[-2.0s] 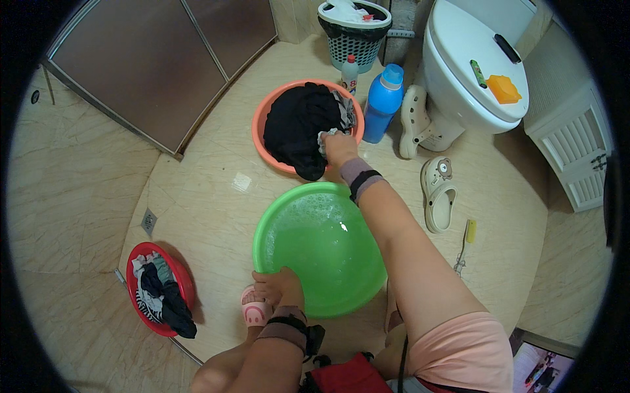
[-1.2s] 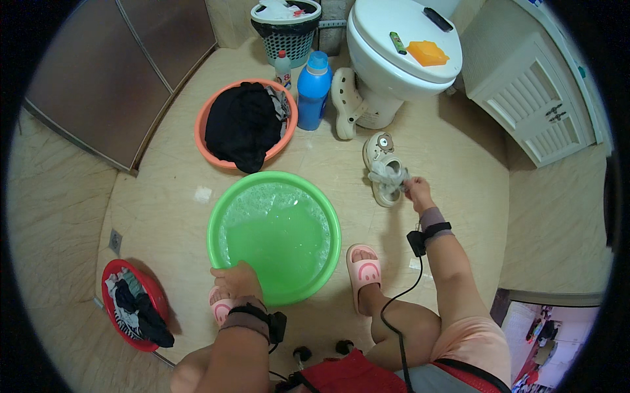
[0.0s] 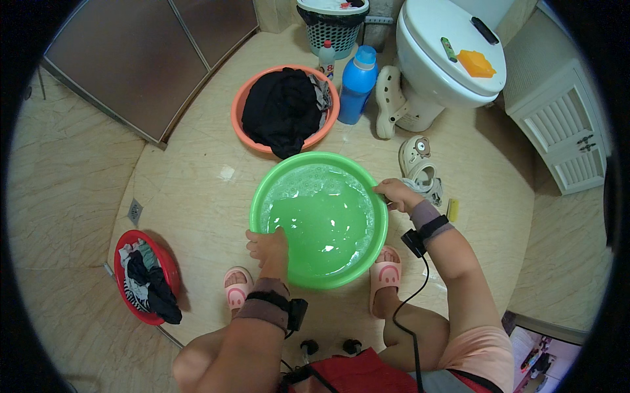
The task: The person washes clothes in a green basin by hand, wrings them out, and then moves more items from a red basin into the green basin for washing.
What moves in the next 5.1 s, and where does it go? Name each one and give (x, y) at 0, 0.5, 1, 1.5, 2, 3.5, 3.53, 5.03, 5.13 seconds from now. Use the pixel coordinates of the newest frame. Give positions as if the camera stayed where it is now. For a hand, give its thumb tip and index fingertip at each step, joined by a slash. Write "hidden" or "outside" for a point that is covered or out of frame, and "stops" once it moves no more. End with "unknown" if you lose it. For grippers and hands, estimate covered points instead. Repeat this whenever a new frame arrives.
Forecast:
green plastic basin: (319, 220) (349, 202) (354, 202) stops
orange plastic basin: (285, 110) (285, 110) (285, 110) (285, 110) (285, 110) (285, 110) (285, 110) (284, 118) (276, 125)
large black garment: (280, 113) (280, 113) (272, 114) (285, 122) (347, 188) (366, 205) (364, 204) (352, 192) (352, 192)
left hand: (278, 231)/(246, 235) (312, 210)/(283, 207) (306, 208)/(303, 207) (267, 177)/(268, 182) (327, 194)/(333, 187) (328, 214)/(324, 209) (326, 214)/(323, 210) (256, 212)/(254, 209) (248, 204)/(246, 201)
right hand: (372, 189)/(374, 194) (400, 173)/(403, 178) (258, 120)/(282, 91) (294, 140)/(294, 130) (381, 221)/(372, 206) (378, 220)/(377, 217) (375, 220)/(375, 214) (269, 182)/(271, 160) (270, 191)/(269, 169)

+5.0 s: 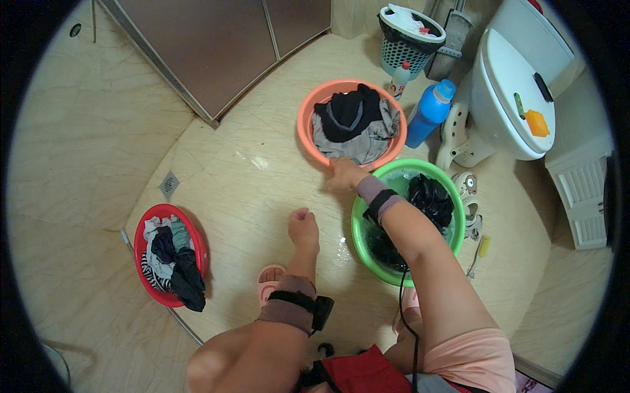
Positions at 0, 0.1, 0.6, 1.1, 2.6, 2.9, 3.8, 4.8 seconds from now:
orange plastic basin: (351, 126) (343, 132) (292, 211) (288, 223) stops
black garment with grey band: (348, 113) (348, 113) (275, 199) (283, 203) (421, 193) (416, 191) hidden hidden
grey trousers: (363, 142) (363, 142) (363, 142) (363, 142) (292, 216) (290, 216) (427, 197) (425, 199)
green and blue-grey clothes: hidden hidden hidden hidden hidden hidden (310, 237) (295, 218)
left hand: (309, 213)/(307, 210) (304, 204)/(301, 201) (293, 210)/(256, 221) (301, 211)/(280, 213) (280, 239)/(258, 236) (280, 237)/(268, 232) (439, 230)/(435, 210) (297, 240)/(274, 235)
right hand: (329, 186)/(333, 165) (328, 196)/(329, 173) (338, 276)/(323, 253) (339, 229)/(343, 208) (420, 226)/(415, 210) (417, 225)/(413, 212) (470, 220)/(477, 198) (431, 219)/(439, 196)

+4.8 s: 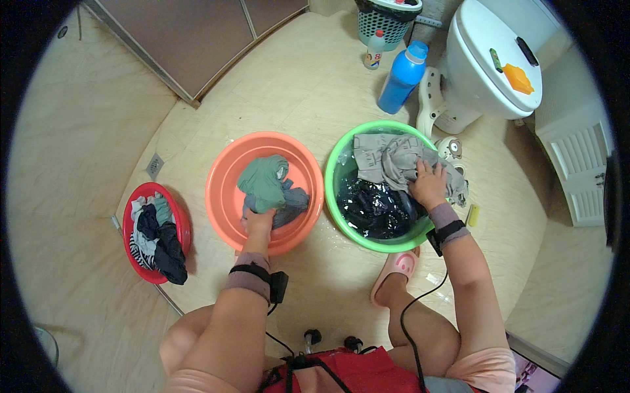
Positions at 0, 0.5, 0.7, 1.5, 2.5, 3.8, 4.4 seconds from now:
grey trousers: (404, 164) (403, 165) (405, 165) (403, 166) (375, 153) stops
green and blue-grey clothes: (270, 189) (267, 189) (268, 188) (300, 153) (339, 184) (425, 175) (425, 175)
left hand: (272, 210)/(250, 207) (276, 206)/(243, 192) (279, 201)/(240, 195) (309, 161)/(290, 151) (299, 191)/(299, 189) (365, 216)/(354, 191) (377, 244)/(380, 212)
right hand: (410, 183)/(417, 160) (412, 175)/(415, 165) (417, 177)/(418, 165) (416, 178)/(417, 165) (374, 215)/(374, 177) (373, 158)/(369, 150) (363, 158)/(350, 164)

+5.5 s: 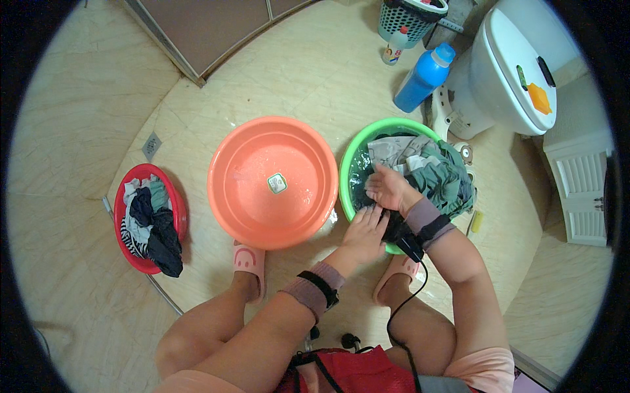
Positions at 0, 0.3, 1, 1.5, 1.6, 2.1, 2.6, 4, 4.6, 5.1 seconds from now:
orange plastic basin: (273, 183) (273, 183) (273, 183) (273, 183) (273, 183) (261, 184) (240, 165) (314, 153) (408, 147) (297, 104)
left hand: (384, 243)/(385, 212) (382, 244)/(382, 213) (385, 243)/(385, 211) (382, 241)/(385, 212) (376, 236)/(379, 210) (263, 226)/(270, 220) (218, 194)/(218, 182) (310, 175)/(306, 167) (357, 217)/(344, 205) (207, 202)/(204, 181)
right hand: (375, 163)/(364, 175) (364, 143)/(345, 159) (373, 152)/(358, 166) (347, 168)/(339, 174) (352, 174)/(346, 176) (373, 183)/(365, 184) (535, 258)/(514, 250) (525, 241)/(515, 235) (518, 231)/(506, 224) (473, 198)/(463, 193)

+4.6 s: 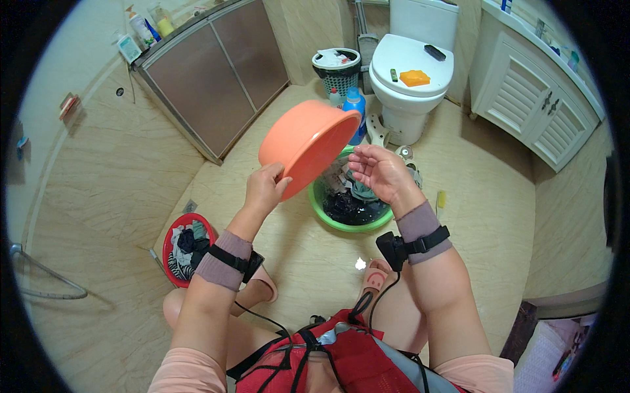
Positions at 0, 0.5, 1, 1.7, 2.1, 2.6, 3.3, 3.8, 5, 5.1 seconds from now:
orange plastic basin: (308, 147) (255, 145) (198, 180) (163, 222) (133, 271) (140, 283) (151, 279) (166, 275) (175, 280) (175, 280)
left hand: (288, 180)/(279, 174) (228, 176)/(227, 172) (182, 214)/(181, 204) (70, 240)/(81, 243) unknown
right hand: (363, 147)/(357, 149) (340, 151)/(340, 153) (256, 170)/(259, 176) (195, 204)/(194, 203) (167, 239)/(165, 244) (171, 251)/(170, 256) (178, 249)/(177, 251) (187, 245)/(187, 245) (192, 244)/(196, 247) (193, 244)/(196, 248)

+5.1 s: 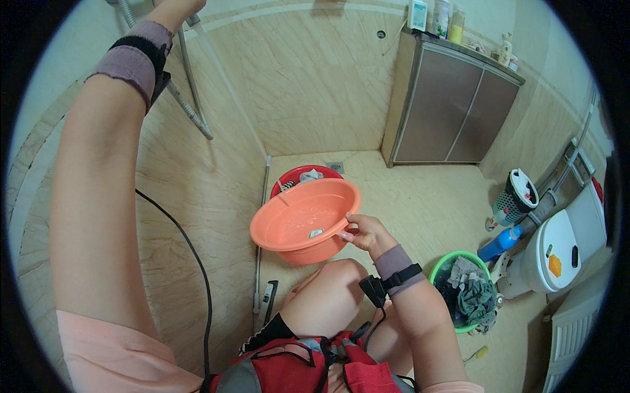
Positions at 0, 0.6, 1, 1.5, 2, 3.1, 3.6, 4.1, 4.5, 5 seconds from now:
orange plastic basin: (305, 220) (304, 217) (301, 216) (296, 217) (298, 212) (427, 197) (418, 202) (435, 216) (431, 215) (450, 218)
left hand: outside outside outside (196, 0)/outside outside (377, 198)/(378, 196) (379, 206)/(379, 203) (389, 219)/(392, 214) (390, 211)/(391, 208) (416, 225)/(417, 216)
right hand: (348, 213)/(343, 216) (344, 211)/(341, 216) (342, 213)/(339, 217) (340, 215)/(338, 219) (345, 212)/(342, 215) (465, 217)/(460, 217) (488, 228)/(492, 227) (497, 233)/(499, 229) (501, 237)/(503, 235) (508, 240)/(507, 239)

